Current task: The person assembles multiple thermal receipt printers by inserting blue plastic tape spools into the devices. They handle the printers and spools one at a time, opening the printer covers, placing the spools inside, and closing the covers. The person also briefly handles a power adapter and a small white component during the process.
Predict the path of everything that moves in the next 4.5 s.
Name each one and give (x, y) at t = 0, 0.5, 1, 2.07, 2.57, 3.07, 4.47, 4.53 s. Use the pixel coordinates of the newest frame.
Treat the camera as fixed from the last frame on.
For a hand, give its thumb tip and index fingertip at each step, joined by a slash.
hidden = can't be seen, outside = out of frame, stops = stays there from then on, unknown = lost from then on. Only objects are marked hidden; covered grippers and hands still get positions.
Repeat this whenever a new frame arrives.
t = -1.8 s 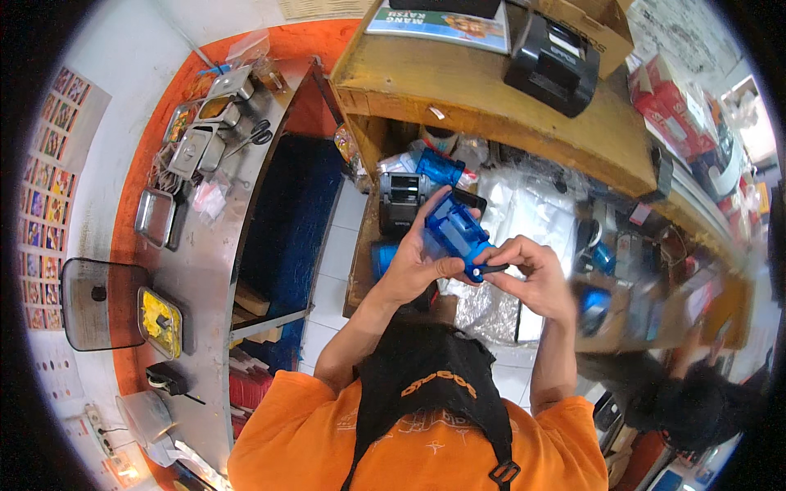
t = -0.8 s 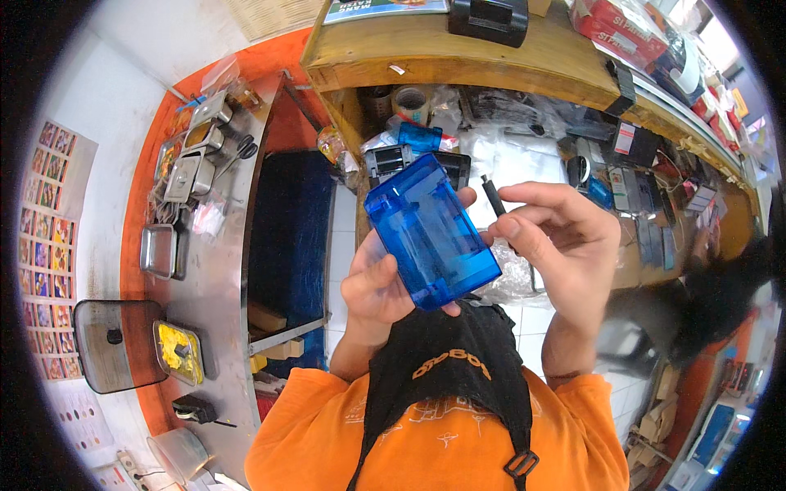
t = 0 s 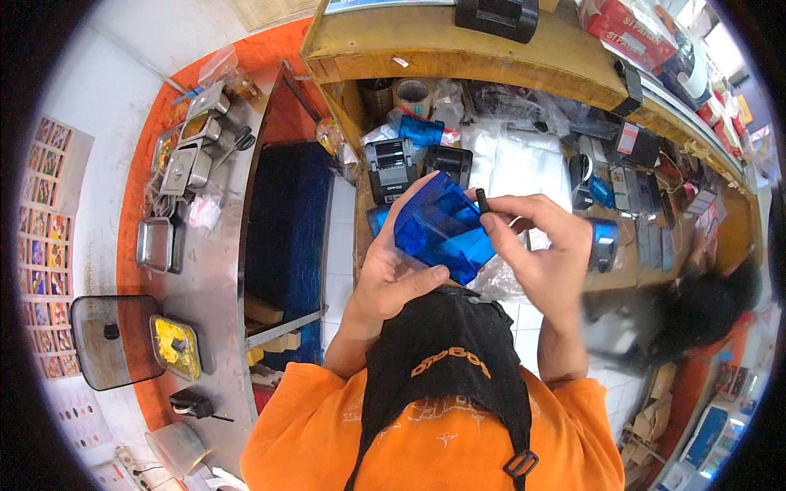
translucent blue printer cover: (445, 228) (445, 207) (443, 197) (387, 169) (375, 123) (437, 121) (508, 242) (510, 243)
black EPPOS receipt printer: (392, 168) (392, 168) (392, 168) (392, 168) (392, 168) (393, 170) (440, 196) (443, 196)
left hand: (453, 272)/(433, 175) (448, 257)/(433, 178) (444, 251)/(434, 180) (406, 213)/(396, 179) (390, 150)/(393, 132) (378, 168)/(364, 157) (423, 200)/(390, 147) (422, 200)/(398, 150)
right hand: (489, 223)/(493, 204) (489, 221)/(492, 201) (486, 221)/(488, 205) (437, 217)/(424, 204) (406, 150)/(402, 138) (457, 131)/(460, 124) (513, 242)/(515, 241) (514, 243)/(516, 242)

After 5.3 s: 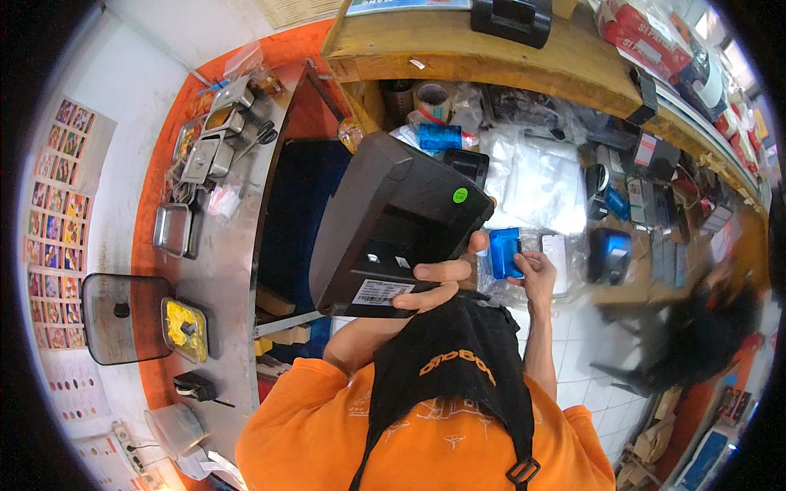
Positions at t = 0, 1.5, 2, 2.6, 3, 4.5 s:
black EPPOS receipt printer: (395, 227) (542, 243) (574, 258) (631, 277) (654, 304) (630, 300)
black power cable: hidden hidden (646, 284) (670, 255) (697, 265) (667, 243)
left hand: (420, 209)/(490, 227) (490, 248)/(496, 233) (542, 275)/(516, 228) (594, 306)/(598, 243) (616, 325)/(637, 276) (599, 322)/(612, 262)
right hand: (517, 256)/(521, 254) (591, 253)/(628, 236) (638, 300)/(643, 295) (643, 266)/(638, 259) (647, 299)/(645, 286) (611, 298)/(612, 295)

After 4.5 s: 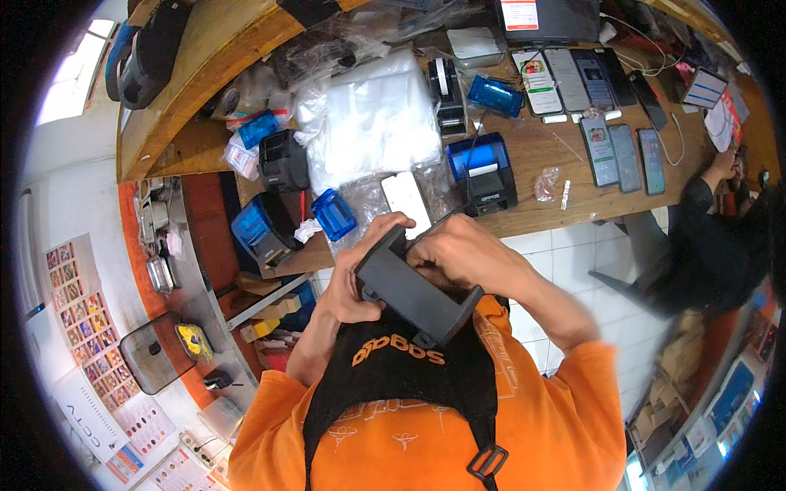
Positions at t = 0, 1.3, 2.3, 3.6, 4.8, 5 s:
black EPPOS receipt printer: (415, 287) (463, 189) stops
black receipt printer: (484, 177) (528, 189) (536, 190) (528, 187) (533, 176) (529, 177)
translucent blue printer cover: (478, 155) (545, 164) (547, 160) (551, 152) (543, 124) (484, 107)
black power cable: (467, 184) (438, 134) stops
left hand: (379, 312)/(403, 222) (453, 194)/(457, 172) (504, 193)/(512, 170) (527, 151)/(514, 148) (518, 120)/(509, 127) (465, 109)/(467, 116)
right hand: (417, 271)/(424, 265) (552, 189)/(562, 153) (559, 171)/(556, 150) (555, 167)/(564, 173) (547, 180)/(555, 167) (536, 181)/(536, 157)

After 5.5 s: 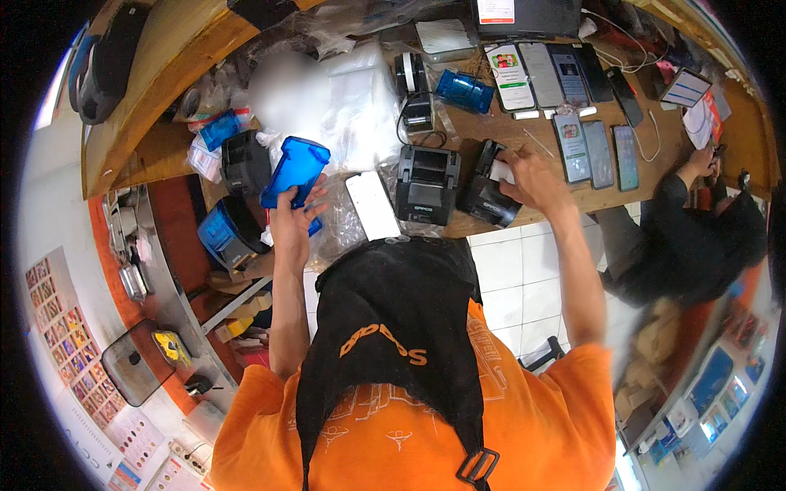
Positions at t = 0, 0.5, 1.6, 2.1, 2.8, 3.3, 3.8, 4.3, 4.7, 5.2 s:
small black printer roller: hidden hidden (338, 178) (341, 184) (349, 188) (358, 192) (402, 196) (368, 217) (367, 227) (379, 255)
black receipt printer: (493, 185) (438, 223) stops
translucent blue printer cover: (296, 172) (299, 163) (294, 144) (310, 140) (323, 144) (310, 133) (305, 183) (316, 187) (336, 195) (353, 219)
white receipt paper roll: (502, 171) (470, 155) (444, 126) (437, 154) (431, 160) (415, 170) (383, 191) (383, 191) hidden hidden
left hand: (292, 185)/(311, 175) (306, 177)/(331, 170) (306, 155)/(320, 149) (319, 156)/(335, 151) (331, 160)/(349, 158) (319, 156)/(347, 151) (292, 202)/(300, 164) (297, 208)/(321, 178) (316, 227)/(325, 175) (353, 264)/(314, 197)
right hand: (506, 185)/(503, 158) (470, 170)/(469, 145) (435, 132)/(434, 112) (436, 164)/(425, 135) (436, 167)/(440, 151) (359, 204)/(372, 184) (397, 213)/(397, 194) (364, 240)/(377, 210) (366, 245)/(380, 215) (374, 269)/(386, 236)

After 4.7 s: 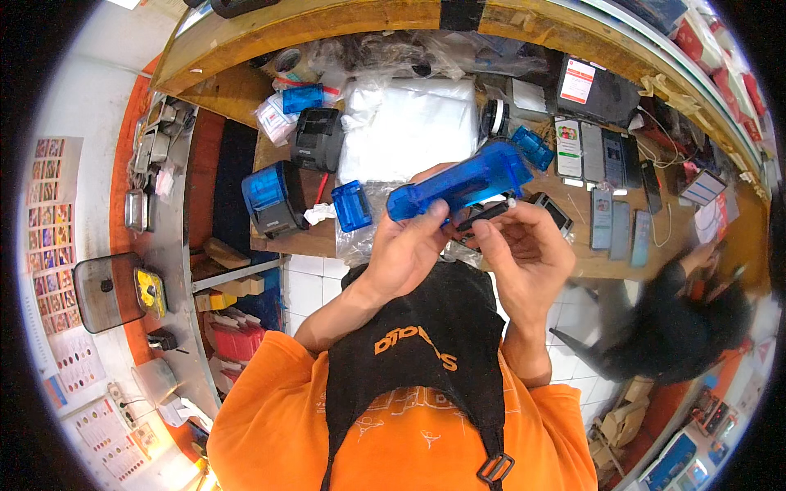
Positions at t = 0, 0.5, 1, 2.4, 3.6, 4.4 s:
small black printer roller: (484, 214) (496, 235) (490, 235) (482, 222) hidden hidden
translucent blue printer cover: (459, 182) (479, 202) (484, 203) (472, 204) (499, 192) (479, 213)
left hand: (436, 200)/(450, 164) (460, 241)/(453, 174) (461, 238)/(461, 177) (463, 227)/(465, 183) (491, 208)/(496, 177) (487, 231)/(495, 199)
right hand: (478, 228)/(497, 208) (488, 246)/(505, 222) (484, 246)/(501, 221) (494, 231)/(509, 211) (539, 211)/(557, 188) (514, 239)/(507, 210)

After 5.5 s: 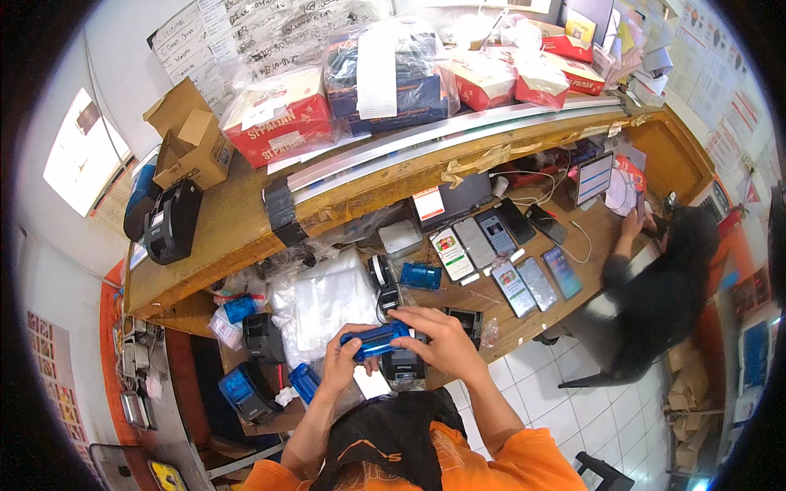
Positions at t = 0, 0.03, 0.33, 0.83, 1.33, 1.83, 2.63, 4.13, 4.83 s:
translucent blue printer cover: (376, 339) (378, 337) (392, 328) (402, 314) (403, 317) (401, 317) (403, 321) (413, 331) (414, 335)
left hand: (359, 335)/(373, 330) (361, 332)/(375, 327) (377, 316)/(382, 306) (387, 313)/(388, 302) (390, 320)/(391, 308) (386, 325)/(386, 309) (384, 331)/(390, 316) (394, 342)/(394, 334) (394, 343)/(397, 334)
right hand: (396, 341)/(395, 313) (398, 339)/(398, 312) (411, 321)/(412, 305) (416, 311)/(416, 297) (422, 318)/(422, 303) (420, 320)/(417, 305) (418, 327)/(427, 315) (443, 340)/(424, 319) (426, 341)/(424, 326)

